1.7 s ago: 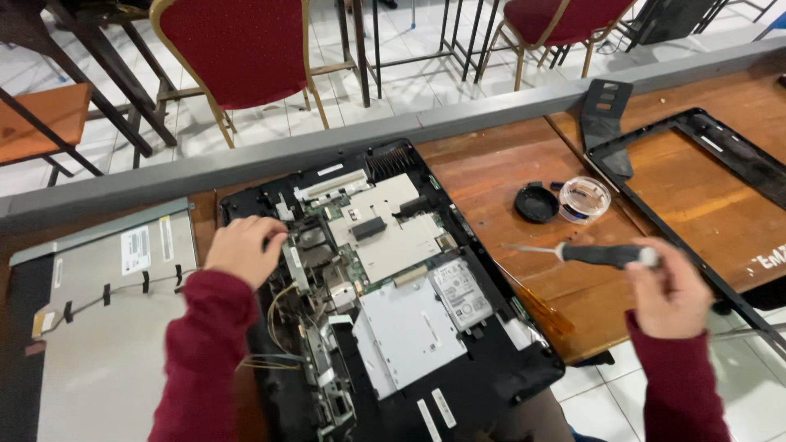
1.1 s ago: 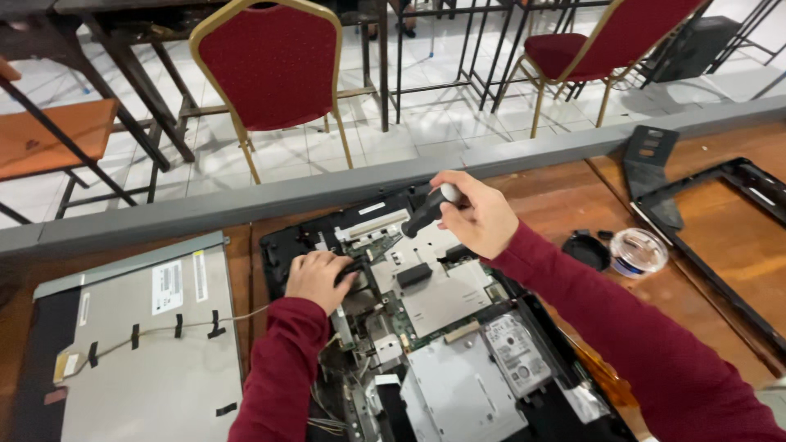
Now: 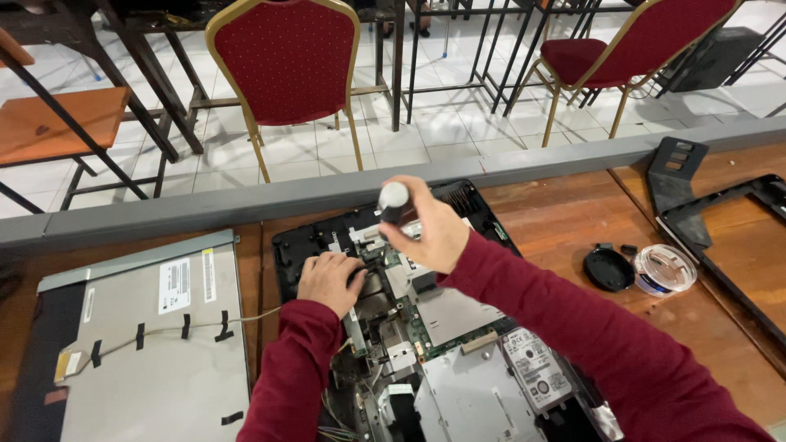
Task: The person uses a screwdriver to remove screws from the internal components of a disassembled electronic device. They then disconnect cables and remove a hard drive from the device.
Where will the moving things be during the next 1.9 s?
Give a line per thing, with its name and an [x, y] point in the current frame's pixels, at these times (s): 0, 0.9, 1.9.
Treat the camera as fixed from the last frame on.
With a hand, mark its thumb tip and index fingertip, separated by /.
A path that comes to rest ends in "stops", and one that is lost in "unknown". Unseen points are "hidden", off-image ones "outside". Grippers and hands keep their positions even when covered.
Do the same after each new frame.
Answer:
black-handled screwdriver: [391, 216] [406, 219] [406, 208]
right hand: [380, 229]/[388, 184] [402, 221]/[411, 188] [399, 199]/[419, 164]

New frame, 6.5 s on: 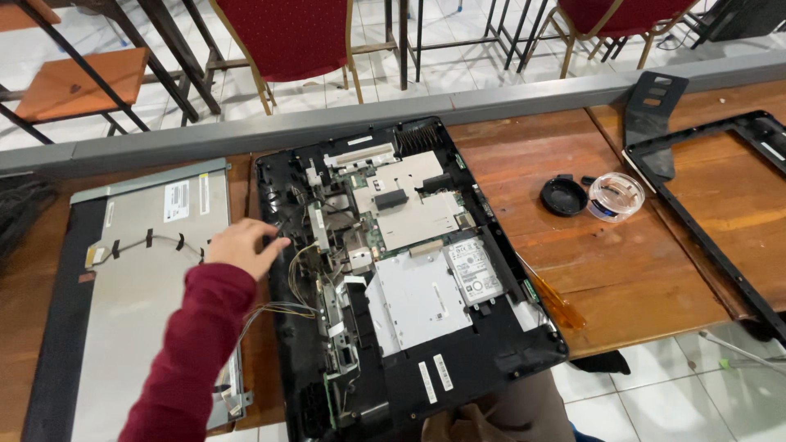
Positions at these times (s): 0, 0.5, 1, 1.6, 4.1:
black-handled screwdriver: hidden hidden [738, 341] [595, 285] [597, 273]
grey display cable: [196, 252] [180, 246] [210, 246] [197, 251] [197, 251]
left hand: [282, 239]/[276, 233] [263, 262]/[262, 253] [308, 283]/[306, 273] [261, 275]/[267, 271] [235, 260]/[233, 261]

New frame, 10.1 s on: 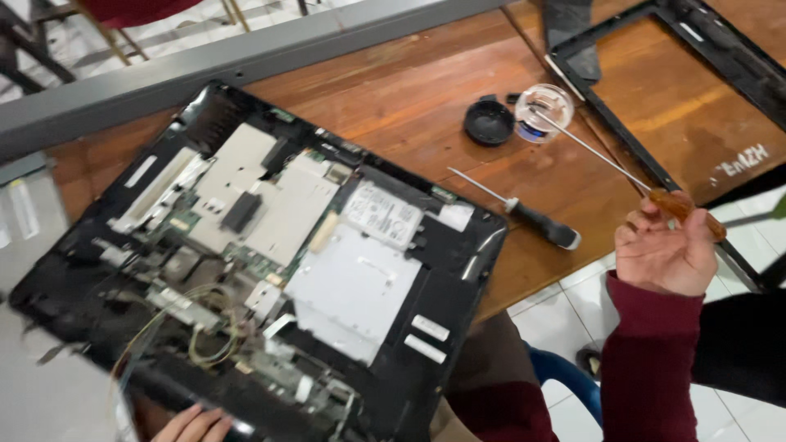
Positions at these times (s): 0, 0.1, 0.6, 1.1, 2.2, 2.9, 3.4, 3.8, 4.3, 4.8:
orange-handled screwdriver: [641, 187] [626, 209] [332, 280] [110, 250] [81, 242] [5, 239] outside outside outside hidden
open black computer chassis: [270, 264] [270, 273] [251, 303] [238, 301] [235, 294] stops
left hand: [217, 433]/[230, 416] outside/[237, 415] outside/[227, 430] outside/[177, 427] outside/[179, 426] outside/[182, 426] outside/[183, 426] outside/[185, 425] outside/[188, 429] outside/[180, 429]
right hand: [698, 215]/[681, 199] [655, 224]/[654, 208] [342, 254]/[344, 254] [83, 253]/[112, 239] [57, 256]/[90, 249] outside/[17, 254] [13, 226]/outside [6, 216]/outside outside outside

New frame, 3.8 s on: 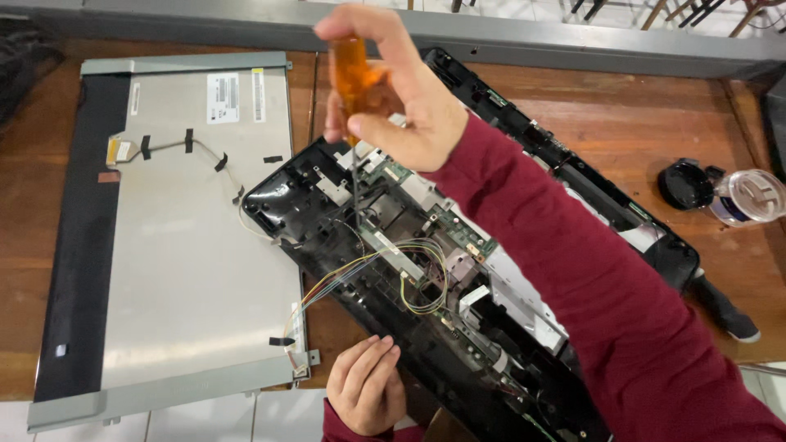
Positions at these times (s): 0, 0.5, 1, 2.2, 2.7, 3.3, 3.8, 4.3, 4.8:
orange-handled screwdriver: [352, 129] [389, 143] hidden [381, 130] [402, 129] [389, 160] [405, 150] [392, 141] [387, 138]
open black computer chassis: [462, 246] [463, 247] [465, 248] [474, 258] [466, 246] [447, 238] [448, 237] [456, 240] [464, 244]
left hand: [388, 365]/[397, 351] [389, 369]/[401, 356] [391, 365]/[398, 354] [347, 294]/[342, 266] [362, 267]/[346, 231] [353, 252]/[345, 237] [341, 242]/[345, 238] stops
right hand: [369, 119]/[332, 34] [412, 33]/[406, 55] [278, 53]/[273, 96] [376, 57]/[366, 18] [436, 66]/[415, 40] [418, 168]/[426, 106] [451, 102]/[488, 38] [403, 136]/[416, 72] [404, 102]/[385, 69]

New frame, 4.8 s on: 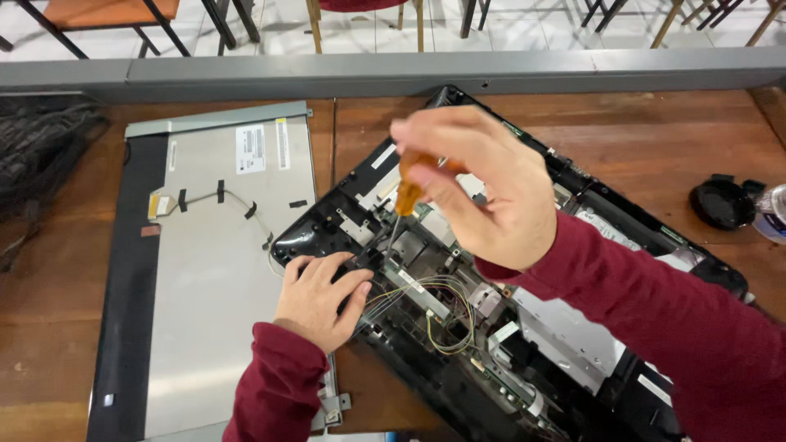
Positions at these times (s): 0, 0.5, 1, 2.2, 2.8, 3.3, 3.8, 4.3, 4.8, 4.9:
orange-handled screwdriver: [407, 200] [405, 192] [415, 198] [405, 205] [381, 214] [399, 209] [399, 197] [414, 214] [403, 203] [399, 199]
right hand: [421, 165]/[401, 137] [429, 145]/[402, 123] [430, 145]/[427, 122] [387, 219]/[413, 165] [403, 179]/[373, 150] [417, 174]/[412, 163] [432, 142]/[410, 127] [419, 185]/[443, 154] [400, 169]/[418, 132] [419, 152]/[411, 125]

